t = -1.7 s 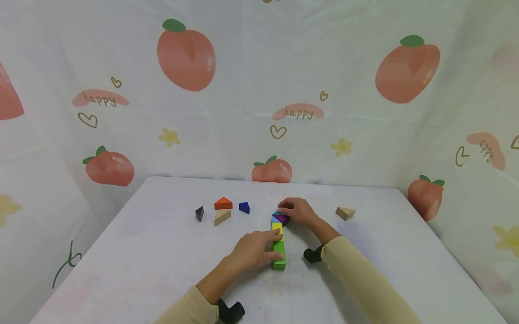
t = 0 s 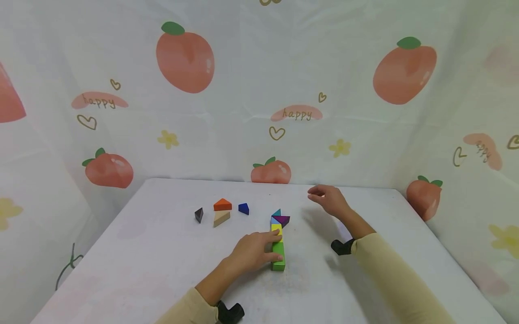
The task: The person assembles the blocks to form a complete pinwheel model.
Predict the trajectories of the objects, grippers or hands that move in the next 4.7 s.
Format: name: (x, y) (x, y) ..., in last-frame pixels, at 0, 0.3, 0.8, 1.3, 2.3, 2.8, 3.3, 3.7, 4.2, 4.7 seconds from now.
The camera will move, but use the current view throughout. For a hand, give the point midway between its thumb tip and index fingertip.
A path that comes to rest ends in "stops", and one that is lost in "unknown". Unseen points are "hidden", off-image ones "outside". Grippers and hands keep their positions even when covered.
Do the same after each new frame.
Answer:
natural wood triangular block: (343, 214) (343, 214) (343, 214) (342, 214) (340, 214) (329, 209) (314, 206) (304, 206) (293, 205) (285, 205)
right hand: (307, 196) (321, 194) (337, 203) (341, 211) (338, 213) (327, 208) (314, 206) (303, 206) (293, 205) (284, 206)

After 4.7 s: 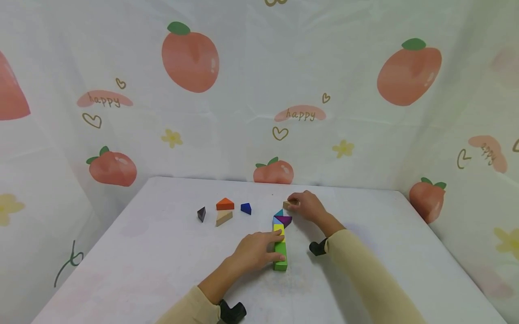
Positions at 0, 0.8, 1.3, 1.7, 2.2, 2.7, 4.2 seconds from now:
natural wood triangular block: (288, 205) (289, 206) (288, 206) (286, 206) (284, 204) (282, 204) (277, 207)
right hand: (287, 206) (288, 202) (288, 204) (284, 202) (282, 199) (279, 201) (273, 205)

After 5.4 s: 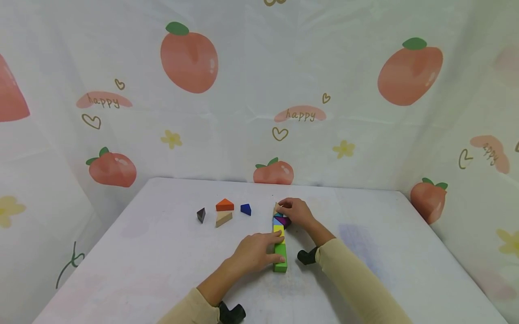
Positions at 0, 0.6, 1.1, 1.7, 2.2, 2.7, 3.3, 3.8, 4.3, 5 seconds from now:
left hand: (283, 251) (283, 251) (283, 251) (283, 251) (283, 251) (283, 250) (277, 244) (261, 228) (251, 215) (245, 209)
right hand: (275, 208) (274, 208) (275, 209) (276, 207) (283, 207) (286, 219) (285, 239) (277, 245) stops

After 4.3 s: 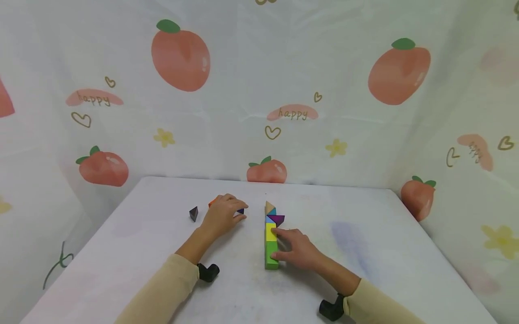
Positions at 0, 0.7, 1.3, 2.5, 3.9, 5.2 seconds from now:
dark blue triangular block: (241, 211) (239, 207) (241, 207) (255, 208) (263, 212) (263, 211)
left hand: (244, 214) (238, 208) (238, 208) (252, 209) (258, 212) (259, 211)

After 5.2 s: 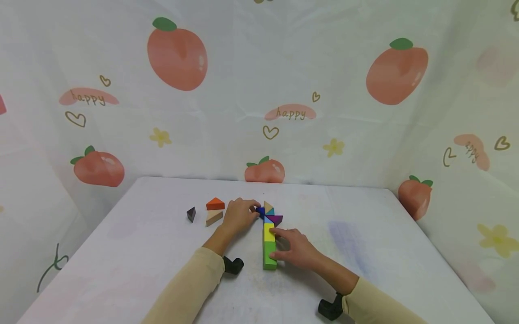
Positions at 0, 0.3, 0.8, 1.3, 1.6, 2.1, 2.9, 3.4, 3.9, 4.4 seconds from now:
orange triangular block: (215, 204) (215, 204) (215, 204) (215, 204) (215, 204) (215, 204) (218, 204) (222, 196) (232, 194) (244, 199)
left hand: (257, 212) (258, 211) (255, 207) (241, 197) (230, 194) (217, 199) (215, 201) (220, 194) (230, 192) (242, 197)

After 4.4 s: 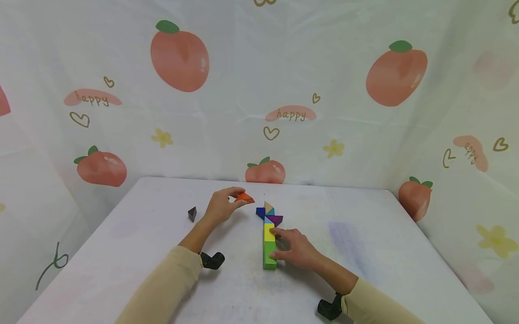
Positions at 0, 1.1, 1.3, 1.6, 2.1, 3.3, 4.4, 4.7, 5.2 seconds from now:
orange triangular block: (244, 198) (252, 215) stops
left hand: (243, 197) (251, 214) (252, 214) (253, 214) (255, 213) (257, 214) (245, 203) (235, 197) (220, 195)

